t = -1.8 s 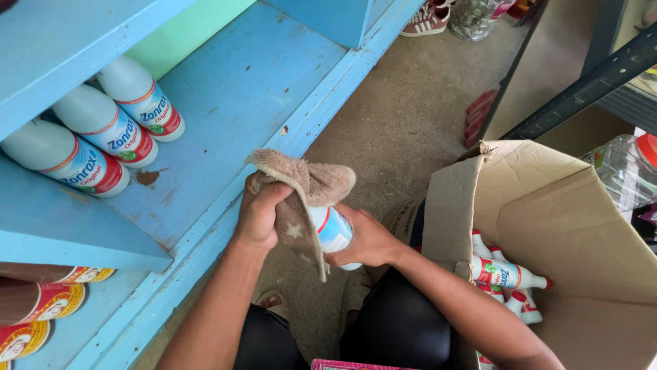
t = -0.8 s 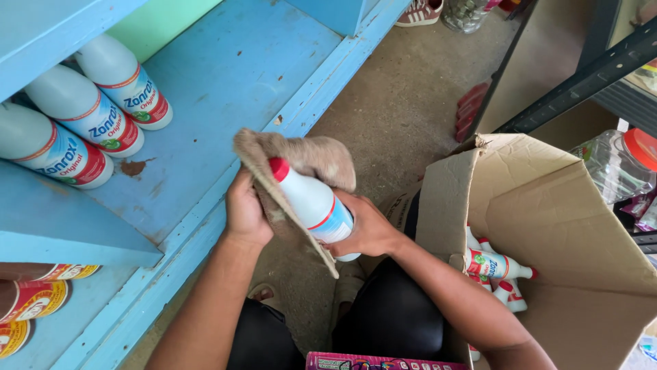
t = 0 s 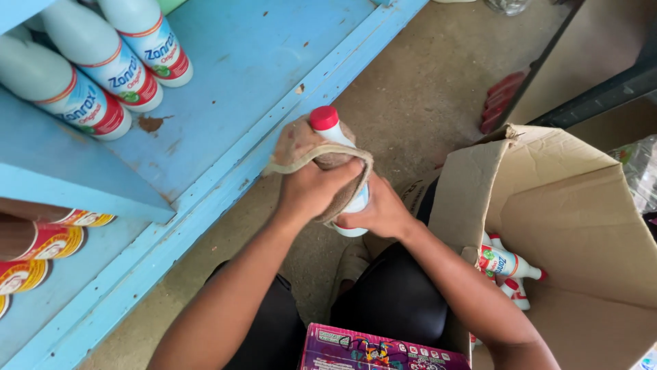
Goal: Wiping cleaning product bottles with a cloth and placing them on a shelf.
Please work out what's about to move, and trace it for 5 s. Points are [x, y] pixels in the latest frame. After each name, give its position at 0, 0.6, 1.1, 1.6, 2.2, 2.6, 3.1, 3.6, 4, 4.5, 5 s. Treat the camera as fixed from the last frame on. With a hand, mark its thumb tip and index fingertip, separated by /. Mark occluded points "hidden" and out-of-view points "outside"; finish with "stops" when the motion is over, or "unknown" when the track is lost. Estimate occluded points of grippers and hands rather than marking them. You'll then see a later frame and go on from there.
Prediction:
white Zonrox bleach bottle with red cap: [345, 177] [339, 203] [346, 208] [388, 151] [371, 158] [360, 176] [388, 175] [381, 174] [388, 207] [390, 163] [387, 125]
brown star-patterned cloth: [313, 159] [308, 183] [333, 168] [327, 162] [329, 176] [323, 197] [352, 196] [355, 172] [348, 216] [330, 177] [312, 133]
left hand: [360, 167]/[348, 149] [320, 149]/[301, 132] [318, 158]/[320, 137] [365, 211]/[364, 181] [363, 202]/[353, 184] [346, 183]/[332, 165] [381, 218]/[368, 156] [377, 213]/[367, 181] [369, 238]/[371, 184] [343, 160]/[347, 155] [351, 146]/[348, 135]
right hand: [340, 219]/[341, 170] [327, 236]/[333, 185] [360, 246]/[327, 217] [366, 173]/[366, 158] [370, 147]/[375, 134] [351, 164]/[354, 152] [391, 153]/[381, 155] [384, 150]/[383, 152] [402, 196]/[401, 195] [441, 134]/[436, 137] [402, 127]/[372, 116]

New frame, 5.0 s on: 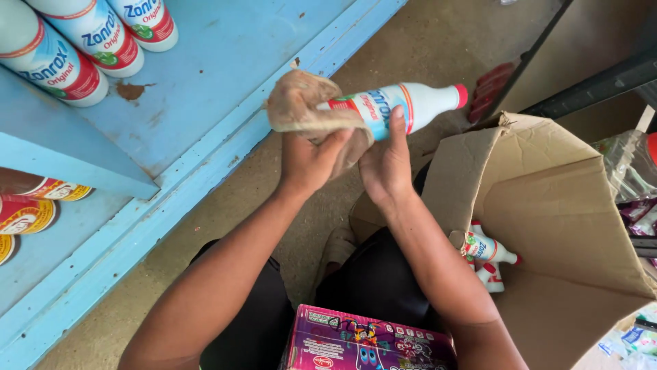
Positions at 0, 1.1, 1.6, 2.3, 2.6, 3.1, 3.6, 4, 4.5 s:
white Zonrox bleach bottle with red cap: [388, 110] [382, 111] [373, 107] [375, 121] [377, 113] [379, 110] [420, 112] [420, 111] [403, 112]
brown star-patterned cloth: [310, 113] [306, 126] [320, 156] [321, 161] [322, 161] [298, 134] [325, 145] [312, 130] [324, 127]
left hand: [350, 129]/[347, 117] [305, 109]/[302, 97] [307, 112]/[326, 115] [308, 118]/[329, 120] [311, 119]/[328, 118] [277, 113]/[295, 101] [278, 108]/[304, 106] [306, 111]/[311, 104] [359, 149]/[351, 126]
right hand: [403, 112]/[373, 100] [375, 129]/[368, 106] [359, 136]/[369, 106] [353, 149]/[362, 114] [374, 147]/[374, 109] [369, 131]/[365, 106] [461, 103]/[416, 90] [461, 100]/[419, 89] [436, 103]/[398, 94]

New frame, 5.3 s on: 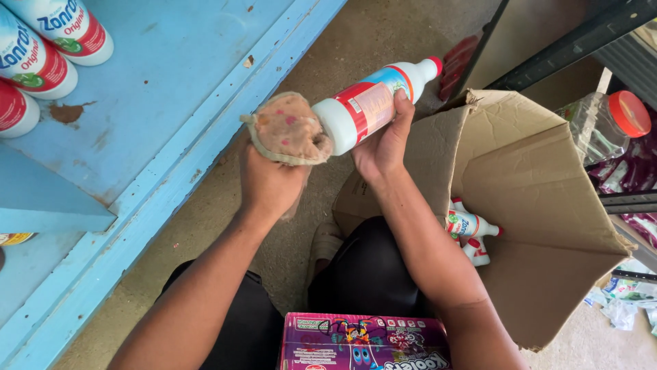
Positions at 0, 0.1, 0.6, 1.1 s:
white Zonrox bleach bottle with red cap: [372, 104] [369, 104] [368, 109] [297, 156]
brown star-patterned cloth: [288, 132] [287, 133] [286, 140] [235, 116]
left hand: [313, 152]/[306, 131] [316, 150]/[309, 130] [307, 138]/[308, 134] [280, 151]/[285, 132]
right hand: [406, 91]/[366, 86] [404, 91]/[366, 85] [404, 92]/[364, 88] [291, 198]/[286, 130]

